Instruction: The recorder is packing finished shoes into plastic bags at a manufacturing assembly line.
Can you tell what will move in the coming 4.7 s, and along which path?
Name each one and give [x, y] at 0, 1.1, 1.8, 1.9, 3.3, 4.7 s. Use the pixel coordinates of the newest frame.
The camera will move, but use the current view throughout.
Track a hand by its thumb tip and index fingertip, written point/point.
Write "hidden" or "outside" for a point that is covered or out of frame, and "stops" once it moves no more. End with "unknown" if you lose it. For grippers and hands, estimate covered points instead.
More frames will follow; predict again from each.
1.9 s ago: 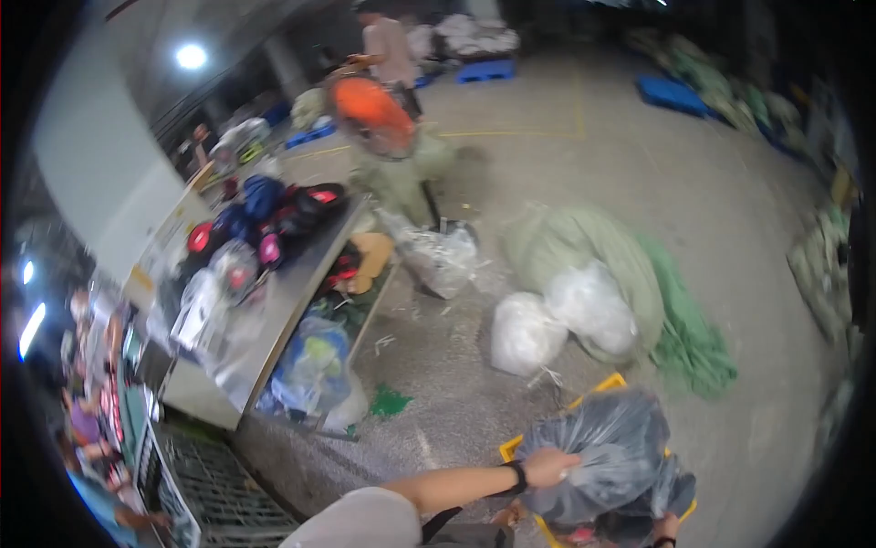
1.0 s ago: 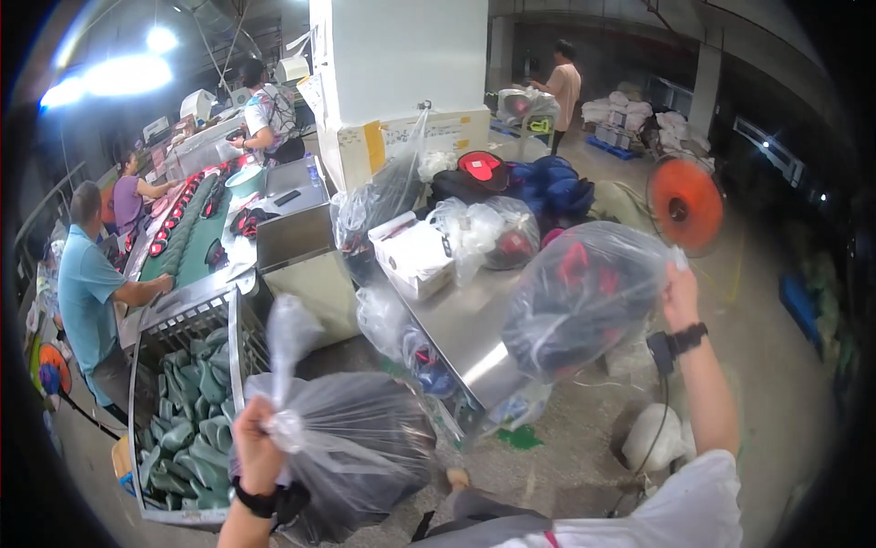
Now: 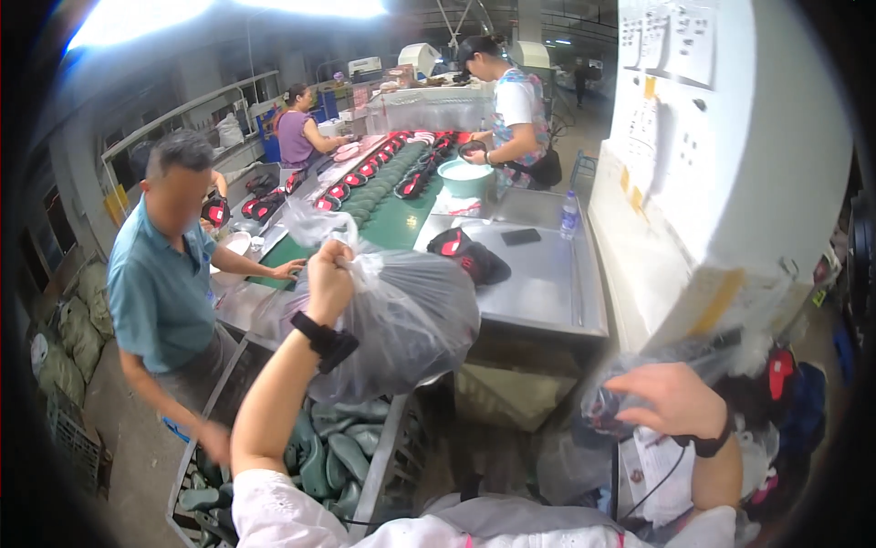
large clear plastic bag of shoe uppers: [390, 322] [471, 343] [447, 344] [447, 342] [450, 344] [455, 342]
left hand: [340, 270]/[349, 262] [453, 354]/[452, 324] [444, 374]/[435, 358] [439, 371]/[428, 353] [469, 385]/[467, 370] [466, 368]/[458, 370]
right hand: [624, 415]/[620, 383] [484, 348]/[491, 338] [478, 360]/[482, 356] [484, 357]/[486, 354] [524, 367]/[525, 364] [479, 375]/[485, 373]

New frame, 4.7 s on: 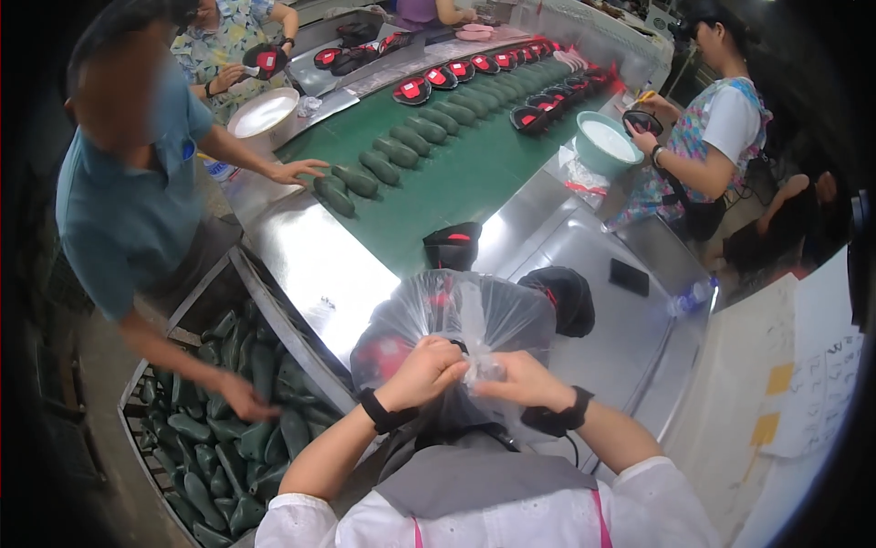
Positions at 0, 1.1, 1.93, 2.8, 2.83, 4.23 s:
large clear plastic bag of shoe uppers: [454, 342] [457, 368] [460, 357] [446, 367] [436, 369] [462, 376]
left hand: [465, 368]/[457, 371] [408, 380]/[400, 382] [436, 444]/[442, 436] [347, 316]/[345, 303] [346, 329]/[345, 318] [326, 361]/[411, 341]
right hand: [478, 376]/[484, 373] [531, 304]/[531, 302] [522, 423]/[535, 418] [510, 276]/[510, 268] [512, 281]/[511, 276] [471, 432]/[469, 387]

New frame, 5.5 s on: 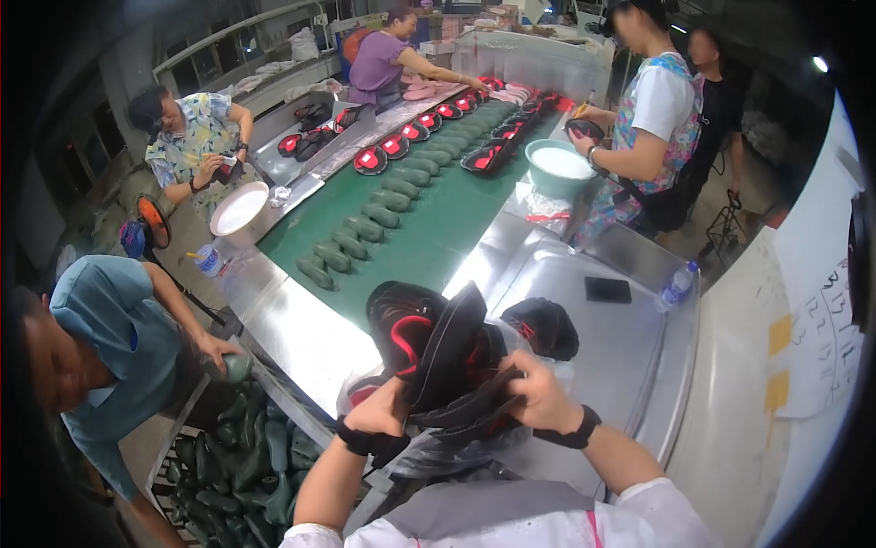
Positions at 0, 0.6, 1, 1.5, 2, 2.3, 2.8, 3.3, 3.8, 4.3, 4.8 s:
black and red shoe upper: [411, 332] [458, 305] [558, 299] [533, 340] [283, 160] [301, 201] [301, 201] hidden hidden hidden hidden
black and red shoe upper: [472, 390] [609, 374] [613, 410] [589, 351] stops
stack of black and red shoe uppers: hidden hidden hidden hidden [440, 363] [446, 362] [453, 363] [469, 366] [456, 375] [490, 373] [447, 333]
left hand: [430, 419]/[439, 359] [464, 336]/[479, 302] [553, 340]/[572, 320] [505, 372]/[510, 345] [363, 257]/[367, 257] [415, 401]/[405, 359] [399, 368]/[423, 327] [432, 376]/[456, 354] [425, 402]/[440, 407] [436, 357]/[432, 330] [392, 332]/[407, 316]
right hand: [502, 405]/[505, 393] [633, 384]/[641, 373] [659, 400]/[667, 393] [568, 341]/[567, 319] [482, 394]/[473, 392] [484, 435]/[468, 412] [503, 432]/[492, 417] [516, 385]/[520, 359] [525, 348]/[512, 333] [524, 399]/[521, 351] [526, 428]/[535, 421]

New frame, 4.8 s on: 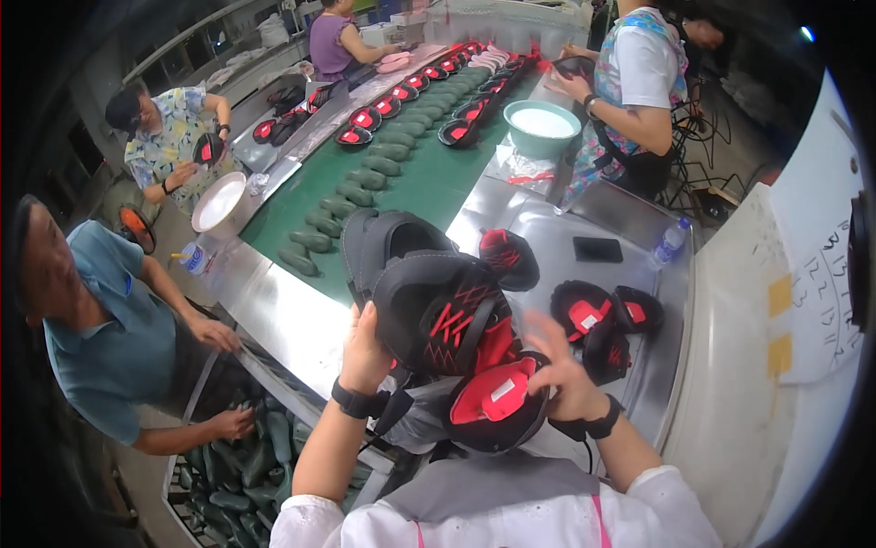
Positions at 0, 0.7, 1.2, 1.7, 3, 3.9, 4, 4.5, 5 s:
stack of black and red shoe uppers: [431, 304] [475, 348] [420, 290] [427, 303] [373, 324] [481, 290] [541, 292] [622, 249] [622, 249]
left hand: [376, 309]/[390, 291] [435, 371]/[442, 332] [403, 332]/[427, 326] [404, 306]/[398, 292] [369, 314]/[367, 309] [452, 325]/[461, 301] [508, 317]/[510, 291] [506, 316]/[467, 301] [461, 316]/[463, 301]
right hand: [523, 398]/[531, 390] [539, 384]/[539, 385] [523, 398]/[526, 390] [505, 329]/[530, 281] [488, 407]/[484, 378] [570, 331]/[537, 321] [595, 324]/[570, 317] [507, 350]/[512, 334] [540, 327]/[564, 306]

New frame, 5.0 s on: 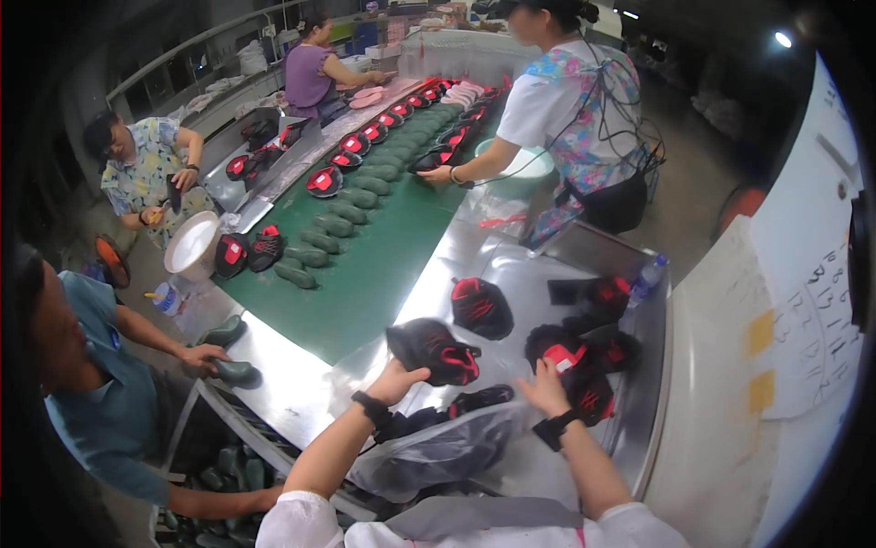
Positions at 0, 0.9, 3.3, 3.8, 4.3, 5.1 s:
black and red shoe upper: [434, 351] [450, 407] hidden hidden hidden hidden
stack of black and red shoe uppers: hidden hidden [391, 434] [387, 437] [405, 404] [330, 321]
left hand: [435, 374]/[437, 356] [430, 426]/[445, 414] [389, 458]/[384, 399] [377, 462]/[375, 410] [395, 406]/[359, 333] [307, 328]/[244, 316]
right hand: [517, 379]/[541, 355] [481, 417]/[481, 390] [398, 445]/[394, 402] [401, 446]/[383, 424] [418, 358]/[391, 312] [443, 519]/[427, 508]

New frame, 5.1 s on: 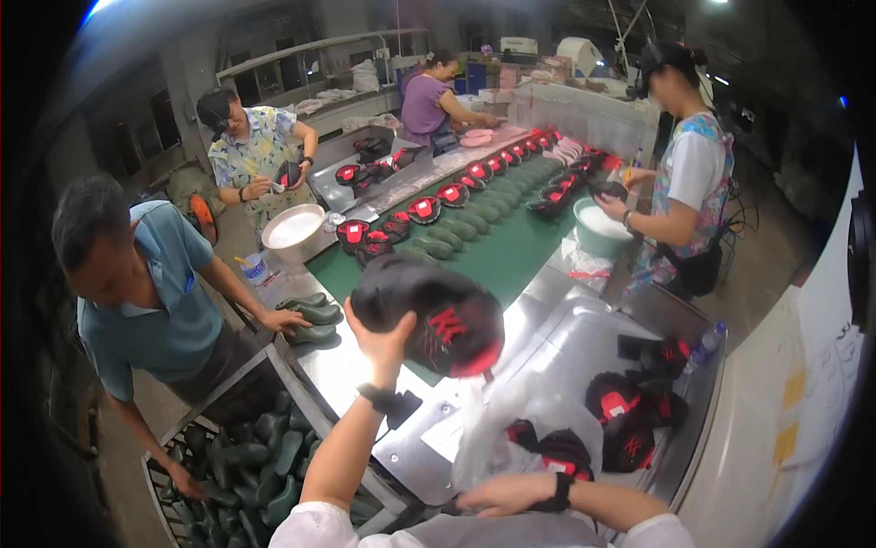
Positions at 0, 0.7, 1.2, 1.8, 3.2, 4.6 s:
stack of black and red shoe uppers: [431, 315] [490, 376] [461, 373] [437, 362] [442, 349] [498, 352]
black upper with red lining: hidden [532, 419] [503, 477] [525, 470] [505, 435] [534, 446]
left hand: [411, 315]/[351, 295] [446, 368]/[444, 347] [420, 367]/[425, 350] [389, 350]/[392, 339] [395, 341]/[421, 331] [457, 359]/[464, 357]
right hand: [478, 515]/[465, 503] [557, 421]/[566, 379] [547, 486]/[540, 484] [570, 477]/[572, 469] [535, 456]/[547, 452] [512, 460]/[511, 446]

